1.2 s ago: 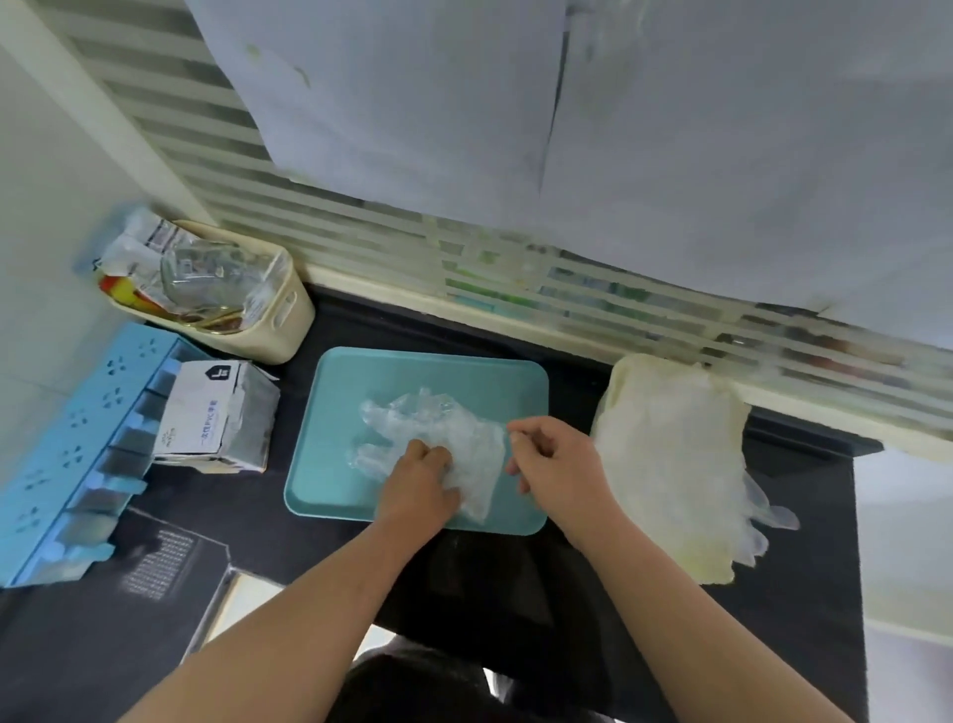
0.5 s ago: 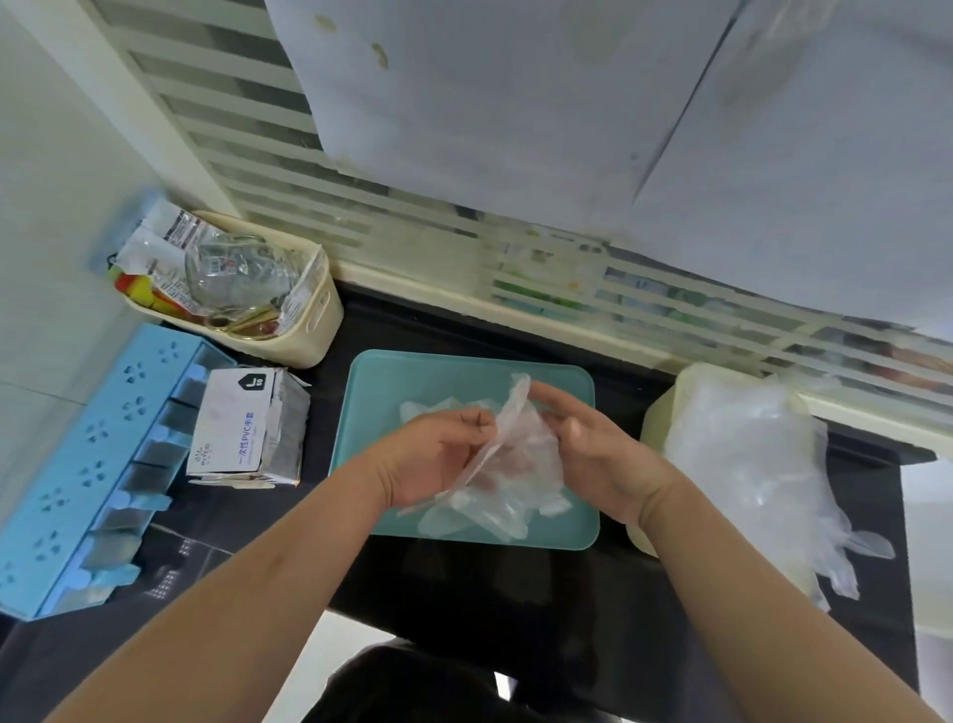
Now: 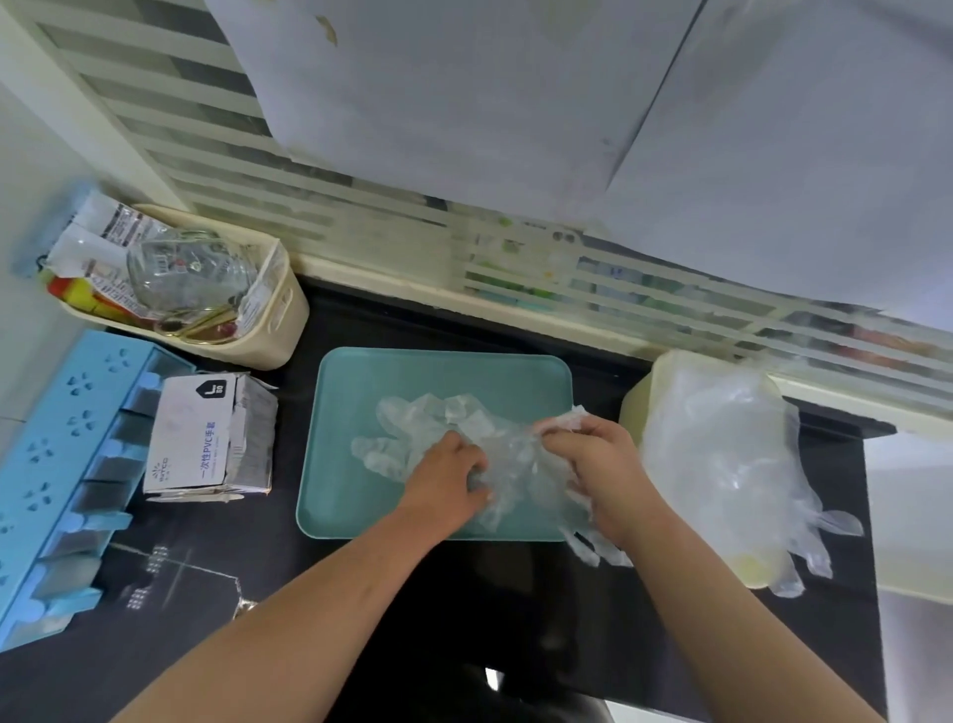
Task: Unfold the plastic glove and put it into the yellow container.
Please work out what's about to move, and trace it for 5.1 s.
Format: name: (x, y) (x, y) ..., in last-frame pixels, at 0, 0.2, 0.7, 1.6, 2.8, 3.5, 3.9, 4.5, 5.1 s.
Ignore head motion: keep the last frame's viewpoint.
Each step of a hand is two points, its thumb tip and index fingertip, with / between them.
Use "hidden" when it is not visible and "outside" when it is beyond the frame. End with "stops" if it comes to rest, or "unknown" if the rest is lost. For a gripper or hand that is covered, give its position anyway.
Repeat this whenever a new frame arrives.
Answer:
clear plastic glove: (539, 474) (522, 489) (499, 478) (804, 604) (726, 471) hidden hidden hidden hidden
clear plastic glove: (420, 440) (420, 440) (420, 440) (420, 440) (420, 440) (457, 423) (471, 447) (600, 463) (636, 413)
left hand: (487, 489)/(481, 474) (465, 466)/(478, 459) (456, 367)/(509, 407) (801, 453)/(813, 463) (716, 475)/(702, 427) (490, 480)/(488, 484) (502, 404)/(532, 431) (707, 443)/(672, 413) (792, 459)/(764, 406)
right hand: (540, 437)/(531, 441) (523, 449)/(513, 450) (520, 434)/(512, 435) (868, 620)/(817, 616) (786, 411)/(776, 385) (562, 470)/(543, 431) (559, 446)/(528, 416) (718, 460)/(734, 472) (895, 420)/(806, 448)

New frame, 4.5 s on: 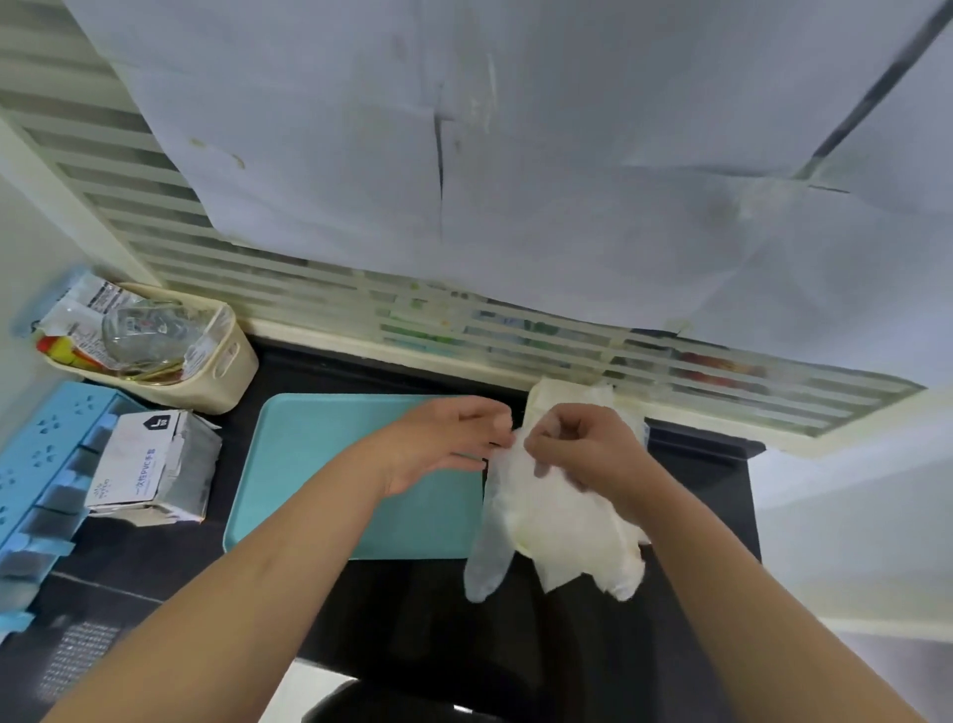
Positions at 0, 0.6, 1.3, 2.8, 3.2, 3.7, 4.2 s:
clear plastic glove: (529, 499) (621, 506) (620, 472) (584, 460) hidden hidden hidden
left hand: (514, 428)/(510, 416) (543, 423)/(547, 395) (511, 399)/(527, 404) (517, 447)/(512, 440) (556, 484)/(569, 460) (559, 495)/(564, 480) (512, 466)/(544, 450)
right hand: (532, 445)/(540, 452) (594, 386)/(576, 423) (655, 461)/(650, 476) (545, 478)/(551, 432) (548, 490)/(550, 447) (612, 516)/(610, 520) (571, 522)/(582, 504)

